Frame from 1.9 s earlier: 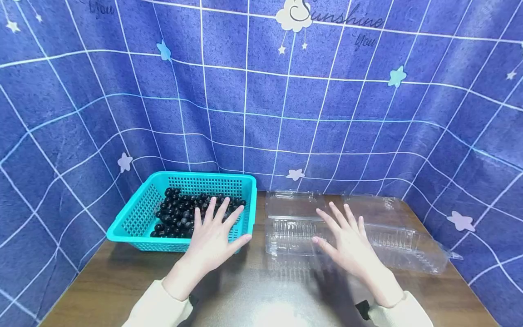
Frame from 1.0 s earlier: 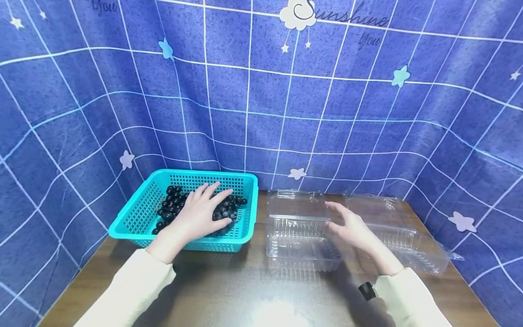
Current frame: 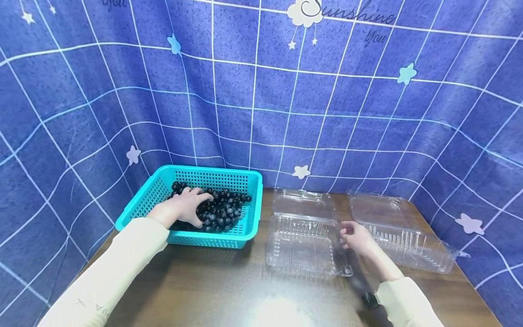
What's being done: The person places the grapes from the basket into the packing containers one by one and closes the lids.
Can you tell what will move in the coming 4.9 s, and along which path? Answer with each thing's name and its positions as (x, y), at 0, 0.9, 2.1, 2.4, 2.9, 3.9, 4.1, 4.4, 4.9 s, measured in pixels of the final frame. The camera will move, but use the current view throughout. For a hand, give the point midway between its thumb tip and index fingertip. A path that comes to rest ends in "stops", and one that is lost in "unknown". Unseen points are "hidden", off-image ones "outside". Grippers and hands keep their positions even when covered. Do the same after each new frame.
bunch of black grapes: (208, 201) (208, 201) (215, 194) (216, 194) (214, 197) (209, 196) (209, 196) (209, 192) (218, 186)
left hand: (202, 211) (202, 199) (217, 196) (219, 198) (217, 198) (211, 186) (208, 185) (205, 183) (209, 177)

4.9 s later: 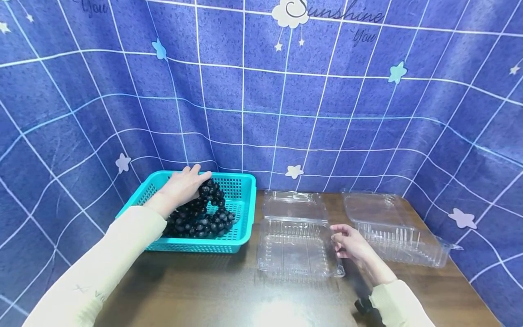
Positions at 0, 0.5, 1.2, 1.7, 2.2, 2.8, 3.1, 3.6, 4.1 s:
bunch of black grapes: (196, 200) (201, 198) (214, 197) (228, 197) (244, 200) (260, 206) (272, 212) (281, 223) (285, 233)
left hand: (200, 182) (203, 178) (217, 176) (229, 176) (243, 176) (261, 183) (269, 190) (279, 202) (286, 212)

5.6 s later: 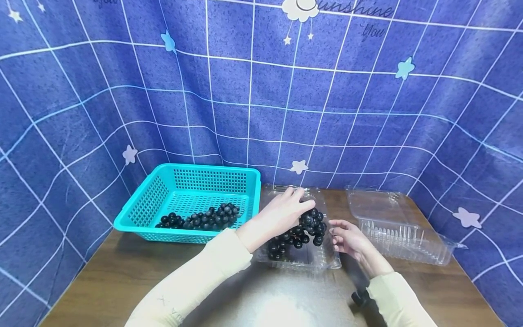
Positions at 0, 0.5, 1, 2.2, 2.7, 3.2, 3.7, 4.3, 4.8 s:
bunch of black grapes: (297, 232) (298, 234) (299, 240) (300, 243) (300, 242) (300, 241) stops
left hand: (300, 212) (305, 215) (310, 224) (308, 231) (308, 228) (303, 223) (295, 216) (285, 215) (276, 218)

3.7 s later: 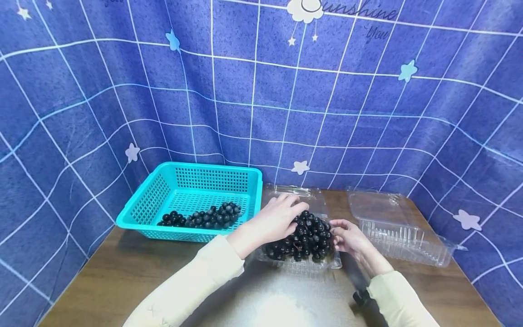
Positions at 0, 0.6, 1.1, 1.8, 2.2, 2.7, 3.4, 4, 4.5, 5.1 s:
left hand: (297, 216) (287, 215) (279, 218) (267, 234) (260, 247) (255, 256) (253, 259) (257, 257) stops

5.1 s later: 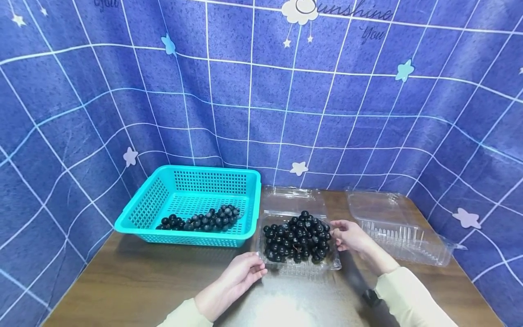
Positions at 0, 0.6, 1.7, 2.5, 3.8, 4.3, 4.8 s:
right hand: (326, 230) (328, 226) (324, 181) (324, 177) (323, 195) (322, 198) (317, 199)

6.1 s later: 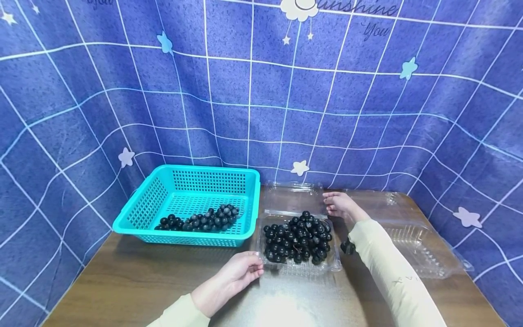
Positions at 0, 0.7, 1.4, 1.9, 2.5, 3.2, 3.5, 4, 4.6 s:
right hand: (319, 199) (320, 195) (321, 192) (322, 185) (322, 179) (325, 170) stops

